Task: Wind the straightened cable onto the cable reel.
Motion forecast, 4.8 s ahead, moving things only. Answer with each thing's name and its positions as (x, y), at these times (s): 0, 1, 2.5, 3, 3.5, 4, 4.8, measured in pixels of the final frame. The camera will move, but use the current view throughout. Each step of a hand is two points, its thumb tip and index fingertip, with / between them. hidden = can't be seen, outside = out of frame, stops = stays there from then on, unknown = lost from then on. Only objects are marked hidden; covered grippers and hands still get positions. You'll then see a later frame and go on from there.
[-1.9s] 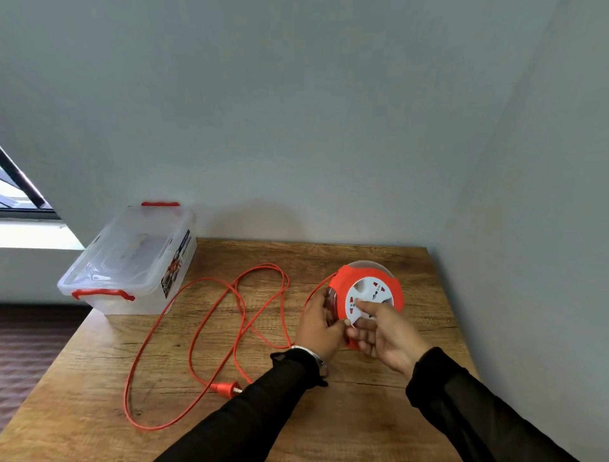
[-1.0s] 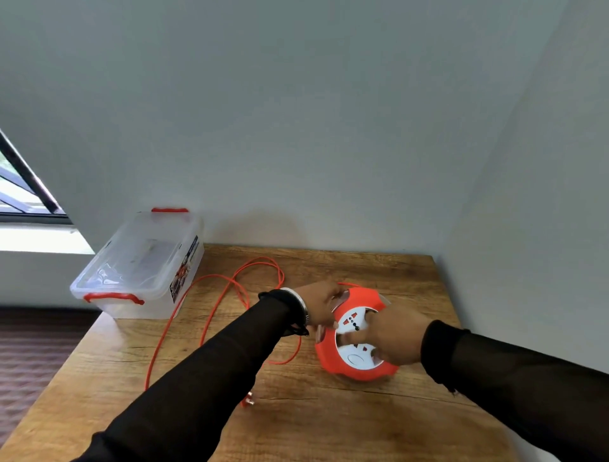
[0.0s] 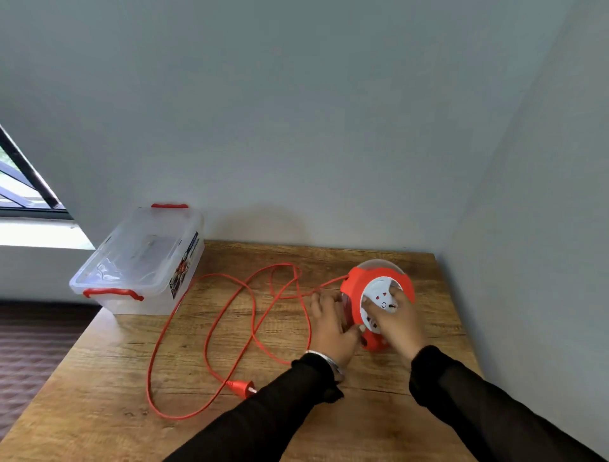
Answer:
orange and white cable reel: (378, 303) (402, 308) (382, 321) (357, 335) (358, 322) (362, 307) (353, 313)
orange cable with plug: (240, 329) (268, 311) (235, 316) stops
left hand: (359, 329)/(343, 305) (283, 272)/(287, 280) (368, 344)/(356, 345) (329, 348)/(330, 315) (342, 324)/(338, 299) (343, 328)/(334, 298) (338, 336)/(324, 308)
right hand: (365, 297)/(389, 282) (341, 303)/(338, 297) (388, 320)/(386, 294) (368, 343)/(344, 327) (378, 327)/(337, 330) (351, 322)/(354, 285) (356, 325)/(349, 322)

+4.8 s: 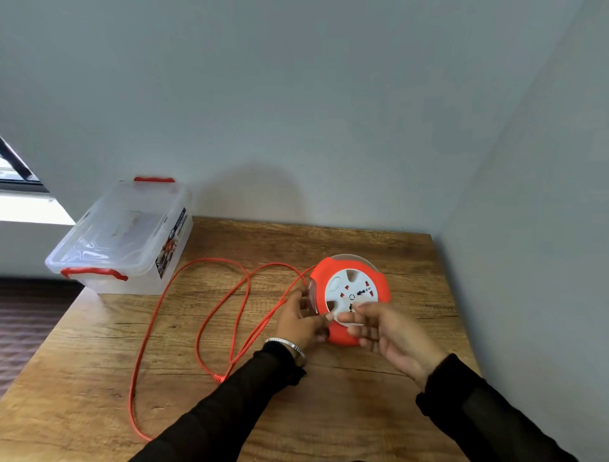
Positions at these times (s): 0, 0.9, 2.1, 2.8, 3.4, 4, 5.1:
orange and white cable reel: (349, 297) (362, 309) (376, 318) (400, 330) (400, 330) (405, 324) (382, 329)
orange cable with plug: (228, 324) (228, 324) (257, 294) (229, 300) (251, 301) (275, 280) (267, 270)
left hand: (333, 319)/(318, 289) (344, 315)/(342, 286) (264, 254)/(270, 256) (201, 182)/(192, 181) (225, 234)/(235, 237) (318, 286)/(311, 283) (358, 326)/(352, 315)
right hand: (352, 308)/(345, 305) (361, 324)/(347, 285) (376, 316)/(366, 286) (277, 229)/(276, 232) (323, 184)/(318, 177) (392, 296)/(384, 291) (402, 335)/(366, 339)

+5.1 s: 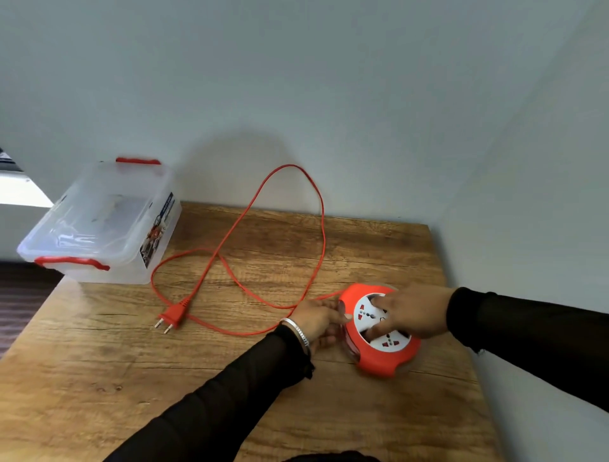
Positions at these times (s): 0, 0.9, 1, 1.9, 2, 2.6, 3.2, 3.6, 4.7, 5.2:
orange and white cable reel: (379, 327) (366, 286) (368, 287) (367, 288) (373, 293) (374, 295) (397, 299) (391, 301) (360, 297) (352, 297)
left hand: (353, 320)/(347, 308) (345, 302)/(338, 280) (345, 303)/(338, 280) (341, 298)/(334, 255) (344, 298)/(339, 253) (344, 308)/(337, 263) (361, 318)/(362, 277) (367, 328)/(360, 288) (335, 300)/(328, 278) (334, 284)/(333, 264)
right hand: (397, 329)/(360, 332) (345, 289)/(367, 261) (348, 283)/(372, 264) (387, 299)/(340, 278) (379, 300)/(339, 280) (348, 304)/(367, 268) (389, 280)/(376, 291) (392, 283)/(378, 293) (347, 297)/(350, 293) (369, 306)/(325, 289)

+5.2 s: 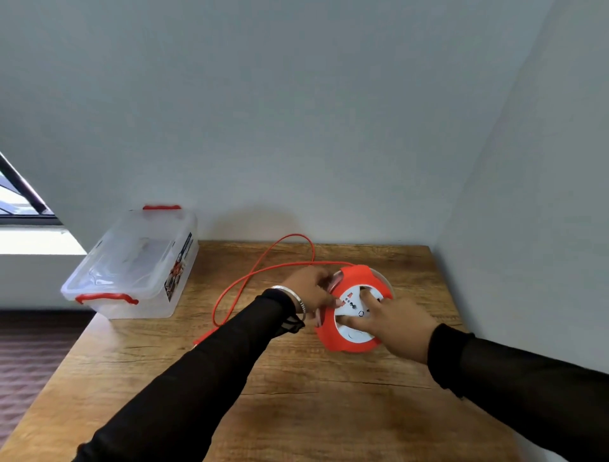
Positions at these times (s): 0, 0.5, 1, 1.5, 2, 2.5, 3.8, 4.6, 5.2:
left hand: (341, 304)/(339, 286) (342, 297)/(335, 275) (344, 304)/(339, 284) (345, 321)/(334, 299) (330, 308)/(326, 295) (330, 320)/(324, 299) (337, 306)/(335, 286) (336, 306)/(328, 289) (336, 313)/(324, 294)
right hand: (376, 322)/(333, 309) (356, 319)/(340, 286) (349, 319)/(358, 284) (352, 305)/(369, 289) (366, 332)/(340, 308) (344, 326)/(335, 289) (393, 345)/(349, 316) (349, 304)/(358, 272) (357, 304)/(364, 303)

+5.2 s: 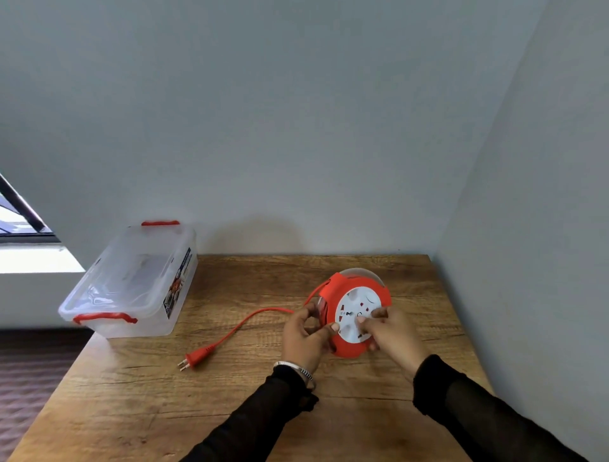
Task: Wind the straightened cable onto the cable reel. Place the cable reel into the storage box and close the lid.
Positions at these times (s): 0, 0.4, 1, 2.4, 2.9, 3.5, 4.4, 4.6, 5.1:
orange and white cable reel: (354, 312) (353, 319) (349, 331) (342, 357) (340, 337) (425, 330) (417, 335) stops
clear storage box with red latches: (135, 289) (135, 289) (135, 289) (135, 289) (135, 289) (135, 289) (135, 289) (134, 281) (228, 357)
clear plastic lid: (130, 270) (130, 270) (130, 270) (130, 270) (130, 270) (130, 270) (130, 270) (127, 267) (212, 347)
left hand: (337, 326)/(324, 308) (336, 318)/(335, 304) (333, 345)/(322, 335) (322, 341)/(323, 329) (321, 341)/(313, 333) (378, 328)/(371, 319) (198, 272)/(160, 251) (178, 290)/(146, 256) (182, 404)/(217, 351)
right hand: (358, 317)/(365, 315) (384, 332)/(337, 322) (347, 343)/(332, 307) (367, 363)/(327, 367) (346, 347)/(320, 319) (417, 336)/(407, 307) (235, 295)/(221, 261) (189, 297)/(179, 262) (258, 309)/(283, 296)

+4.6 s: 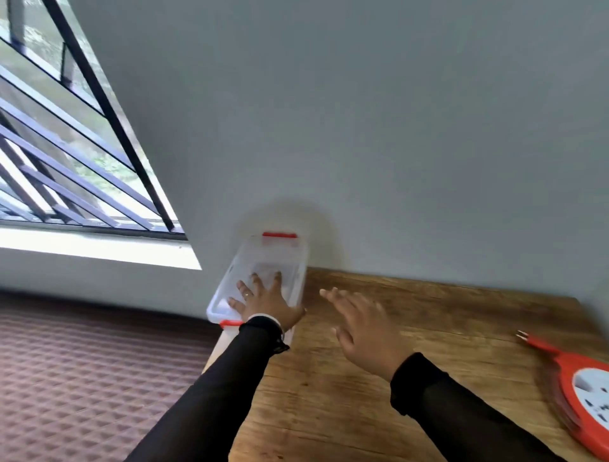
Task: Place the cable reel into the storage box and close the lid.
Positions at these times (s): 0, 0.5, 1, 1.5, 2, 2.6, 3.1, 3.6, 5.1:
orange and white cable reel: (585, 400) (585, 400) (585, 400) (585, 400) (585, 400) (585, 400) (585, 400) (585, 400) (484, 326)
orange cable with plug: (539, 343) (539, 343) (539, 343) (539, 343) (539, 343) (539, 343) (539, 343) (539, 343) (380, 348)
clear storage box with red latches: (261, 291) (366, 389) (377, 411) (375, 409) (369, 410) (379, 402) stops
clear plastic lid: (260, 278) (363, 380) (374, 404) (368, 402) (364, 403) (276, 257) (296, 290) (308, 295) (308, 295)
left hand: (306, 307)/(275, 269) (344, 439)/(367, 386) (298, 342)/(304, 359) (288, 378)/(292, 379) (295, 368)/(287, 388) (254, 305)/(252, 307) (239, 308)/(234, 296) (403, 304)/(411, 297) (364, 295)/(372, 291)
right hand: (332, 322)/(322, 284) (404, 345)/(422, 332) (467, 370)/(451, 364) (429, 343)/(435, 330) (375, 332)/(377, 345) (313, 248)/(322, 239) (307, 306)/(301, 313) (441, 321)/(433, 311) (513, 305)/(511, 258)

